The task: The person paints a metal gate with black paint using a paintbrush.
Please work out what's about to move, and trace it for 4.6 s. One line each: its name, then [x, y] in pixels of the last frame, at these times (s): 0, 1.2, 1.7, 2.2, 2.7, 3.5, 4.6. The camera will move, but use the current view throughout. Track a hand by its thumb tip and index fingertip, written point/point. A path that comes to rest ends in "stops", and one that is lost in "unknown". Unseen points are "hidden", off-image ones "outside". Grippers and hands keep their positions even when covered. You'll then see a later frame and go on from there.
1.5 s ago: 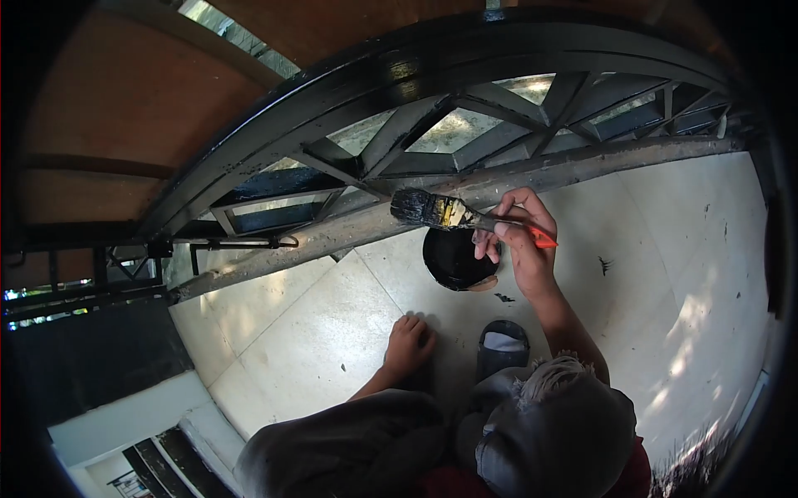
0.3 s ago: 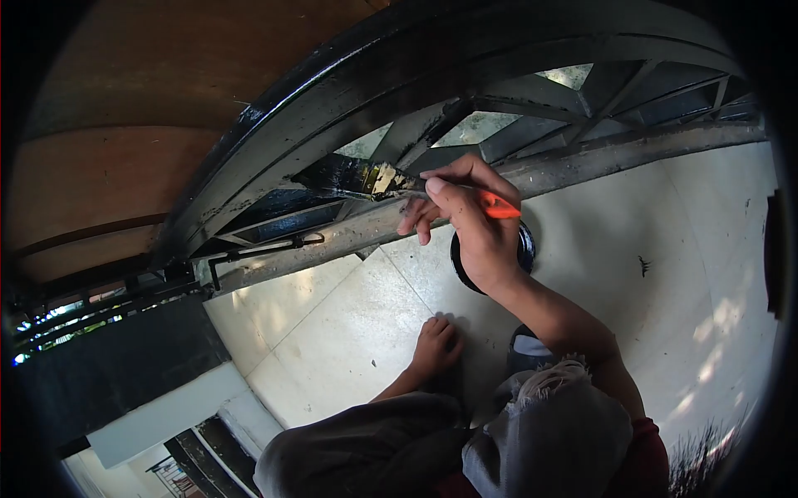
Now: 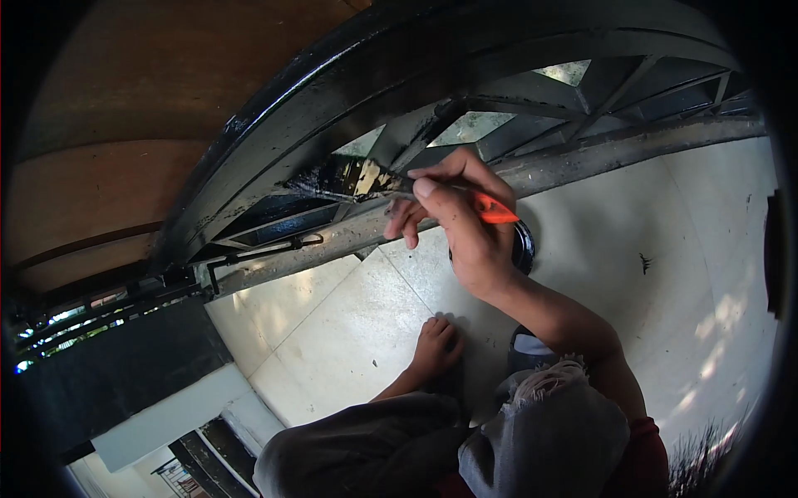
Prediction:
paintbrush with orange-tipped handle: [405, 186] [344, 209] [328, 217] [331, 231] [357, 252] [353, 239] [309, 248]
left hand: [461, 341]/[454, 334] [464, 355]/[457, 342] [458, 358]/[448, 347] [461, 354]/[452, 345] [459, 353]/[453, 343] [456, 350]/[447, 346] [336, 366]/[327, 357]
right hand: [427, 185]/[425, 189] [341, 218]/[357, 208] [323, 218]/[339, 221] [330, 228]/[332, 237] [357, 250]/[360, 253] [356, 257]/[359, 244] [316, 247]/[309, 260]

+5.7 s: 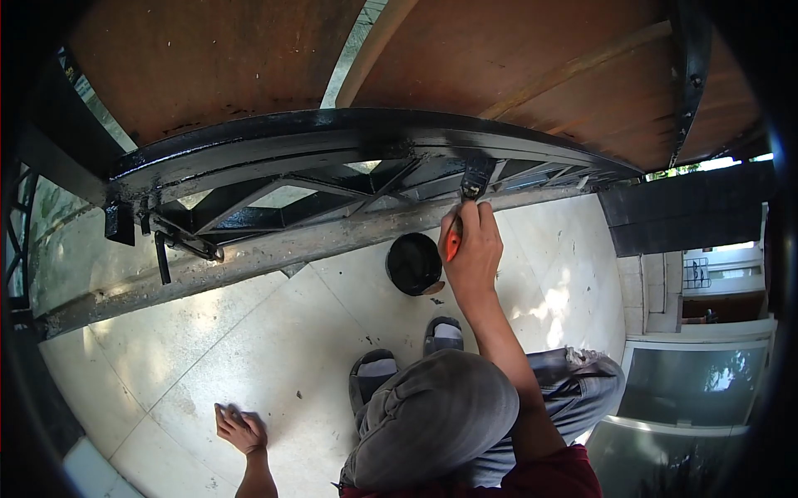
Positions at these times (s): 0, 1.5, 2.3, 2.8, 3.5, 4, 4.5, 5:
paintbrush with orange-tipped handle: [465, 208] [494, 203] [445, 211] [416, 225] [468, 202] [463, 208] [422, 226] [490, 217]
right hand: [454, 209]/[463, 210] [473, 204]/[481, 225] [447, 211]/[456, 219] [426, 224]/[432, 221] [447, 216]/[454, 221] [460, 221]/[465, 224] [428, 227]/[436, 229] [460, 228]/[468, 234]

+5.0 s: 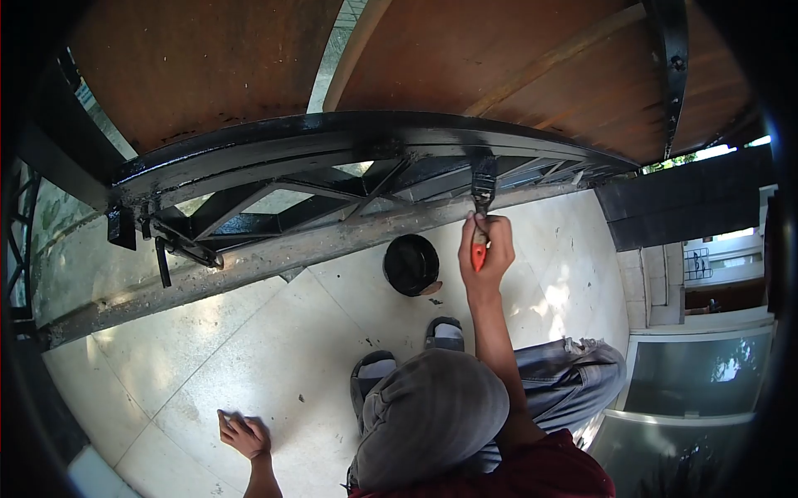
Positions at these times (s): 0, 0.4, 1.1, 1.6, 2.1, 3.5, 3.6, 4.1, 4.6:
paintbrush with orange-tipped handle: [481, 213] [405, 249] [472, 256] [480, 264] [441, 255] [457, 257] [457, 257] [459, 254] [457, 247]
left hand: [245, 420]/[237, 420] [244, 420]/[235, 419] [244, 418]/[234, 417] [239, 419]/[225, 422] [312, 351]/[299, 346] [322, 345]/[308, 338] stops
right hand: [452, 225]/[460, 231] [414, 247]/[423, 252] [473, 266]/[477, 247] [489, 269]/[486, 262] [446, 255]/[448, 248] [458, 251]/[458, 250] [463, 250]/[461, 249] [467, 243]/[463, 245] [469, 236]/[463, 241]

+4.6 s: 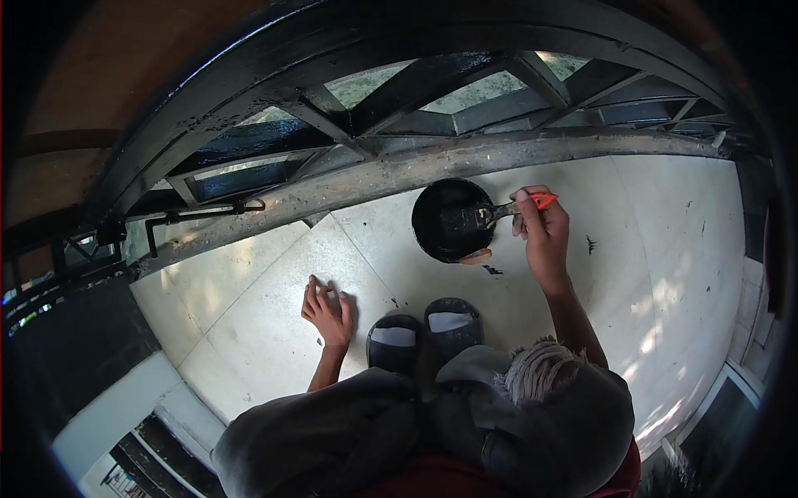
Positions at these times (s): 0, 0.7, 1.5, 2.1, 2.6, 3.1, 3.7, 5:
paintbrush with orange-tipped handle: [499, 213] [507, 203] [484, 128] [484, 131] [475, 124] [479, 119] [509, 133] [479, 133]
right hand: [519, 198]/[513, 203] [534, 183]/[525, 189] [514, 114]/[499, 122] [504, 116]/[495, 122] [496, 114]/[490, 123] [490, 112]/[495, 120] [512, 122]/[516, 132] [492, 123]/[495, 123]

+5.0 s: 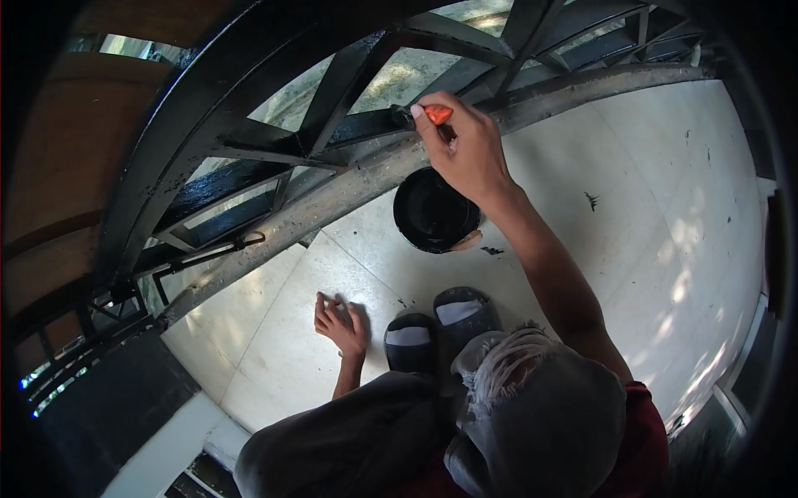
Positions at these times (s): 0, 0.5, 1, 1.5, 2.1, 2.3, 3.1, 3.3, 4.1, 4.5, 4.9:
paintbrush with orange-tipped handle: [415, 117] [430, 105] [424, 106] [420, 111] [419, 109] [409, 135] [441, 110] [406, 117] [432, 106] [415, 108] [405, 93]
left hand: [351, 306]/[336, 300] [351, 305]/[335, 298] [348, 305]/[336, 299] [406, 309]/[387, 282] [402, 306]/[382, 280] stops
right hand: [424, 103]/[429, 101] [429, 95]/[440, 100] [428, 89]/[439, 96] [429, 95]/[434, 100] [427, 95]/[425, 104] [429, 125]/[429, 132] [452, 89]/[453, 101] [409, 103]/[420, 104] [441, 84]/[443, 95] [429, 81]/[426, 97] [412, 77]/[414, 92]

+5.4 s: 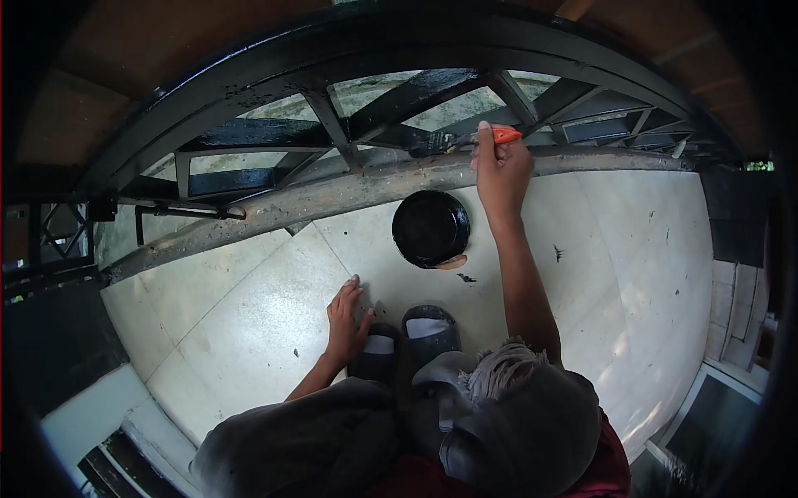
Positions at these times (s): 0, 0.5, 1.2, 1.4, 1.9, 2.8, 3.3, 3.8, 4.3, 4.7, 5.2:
paintbrush with orange-tipped handle: [464, 141] [455, 140] [467, 143] [461, 157] [461, 221] [491, 231] [469, 138] [452, 127] [449, 126] [452, 125] [480, 120]
right hand: [483, 122]/[479, 130] [468, 128]/[473, 127] [453, 162]/[456, 159] [451, 162]/[455, 155] [469, 211]/[474, 211] [523, 212]/[511, 218] [479, 126]/[484, 128] [452, 111]/[462, 116] [452, 112]/[460, 114] [454, 112]/[464, 115] [477, 114]/[485, 112]

